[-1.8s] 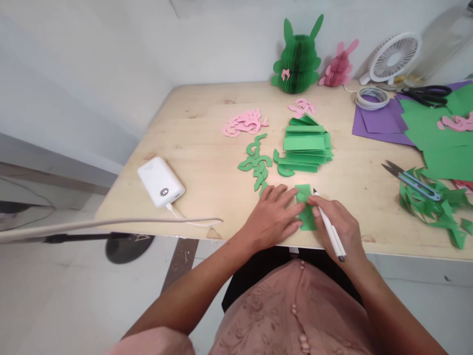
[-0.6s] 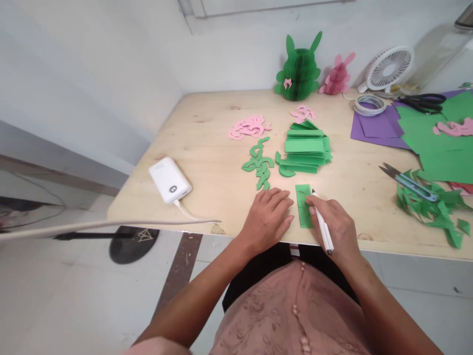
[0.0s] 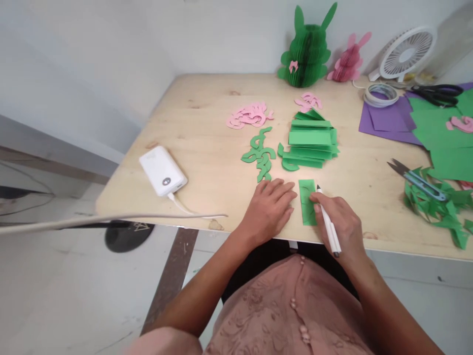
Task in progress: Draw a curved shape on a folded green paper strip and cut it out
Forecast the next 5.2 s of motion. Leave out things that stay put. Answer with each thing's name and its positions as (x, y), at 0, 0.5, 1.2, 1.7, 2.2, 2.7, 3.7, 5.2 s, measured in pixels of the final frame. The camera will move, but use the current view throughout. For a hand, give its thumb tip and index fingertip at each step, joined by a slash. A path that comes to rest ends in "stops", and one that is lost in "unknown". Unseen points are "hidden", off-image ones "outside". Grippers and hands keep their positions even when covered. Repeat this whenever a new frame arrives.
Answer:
white pen with dark tip: (328, 223) (329, 223) (328, 223) (328, 224) (328, 223) (328, 223) (326, 213) (329, 216)
left hand: (291, 207)/(296, 198) (293, 208)/(300, 200) (296, 215)/(301, 205) (294, 217)/(299, 205) (296, 217)/(300, 205) stops
right hand: (316, 209)/(310, 196) (317, 209)/(309, 194) (317, 210)/(309, 194) (316, 210)/(309, 195) (317, 211)/(310, 194) (316, 210)/(309, 194) (314, 203)/(307, 184) (314, 202)/(307, 189)

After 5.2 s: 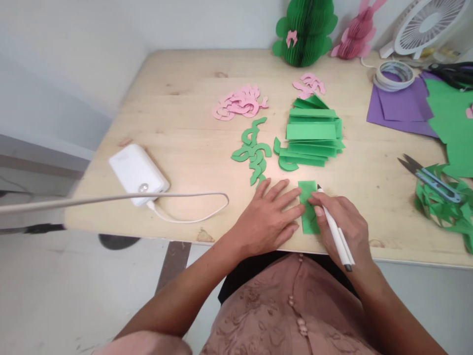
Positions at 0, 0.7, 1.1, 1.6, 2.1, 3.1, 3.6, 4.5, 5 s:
white pen with dark tip: (335, 229) (334, 228) (334, 229) (335, 228) (335, 228) (335, 228) (336, 228) (367, 213) (352, 201)

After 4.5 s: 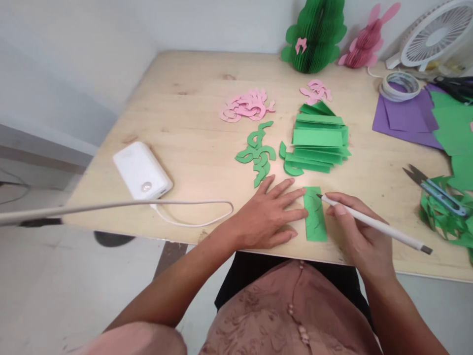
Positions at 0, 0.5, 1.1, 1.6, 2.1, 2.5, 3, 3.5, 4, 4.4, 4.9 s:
white pen with dark tip: (374, 223) (359, 209) (356, 209) (354, 212) (354, 214) (356, 216) (357, 217) (357, 216) (355, 216) (357, 218) (358, 218)
right hand: (334, 209)/(327, 198) (324, 201)/(321, 199) (322, 201)/(319, 199) (319, 203)/(317, 199) (321, 203)/(318, 202) (322, 204)/(319, 201) stops

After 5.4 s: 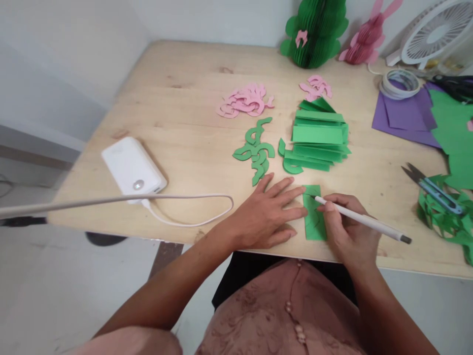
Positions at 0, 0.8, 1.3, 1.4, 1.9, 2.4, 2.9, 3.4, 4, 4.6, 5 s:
white pen with dark tip: (361, 218) (364, 219) (366, 219) (367, 220) (368, 219) (367, 219) (368, 220) (356, 228) (346, 225) (349, 227) (368, 222)

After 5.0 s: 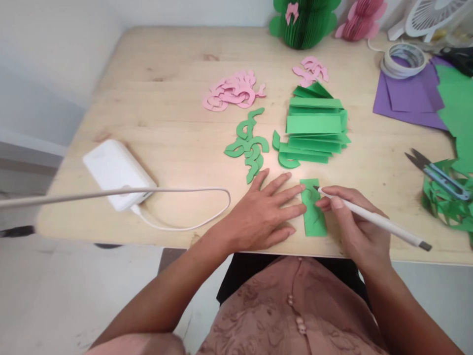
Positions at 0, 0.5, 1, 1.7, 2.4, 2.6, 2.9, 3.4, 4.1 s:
white pen with dark tip: (372, 217) (345, 229) (345, 233) (342, 234) (347, 233) (373, 230) (372, 207) (366, 206) (364, 207)
right hand: (332, 202)/(324, 193) (320, 210)/(311, 197) (320, 214)/(312, 201) (320, 215)/(312, 202) (322, 214)/(315, 201) (332, 211)/(324, 197) (332, 198)/(324, 200) (326, 199)/(321, 203) (325, 201)/(319, 205)

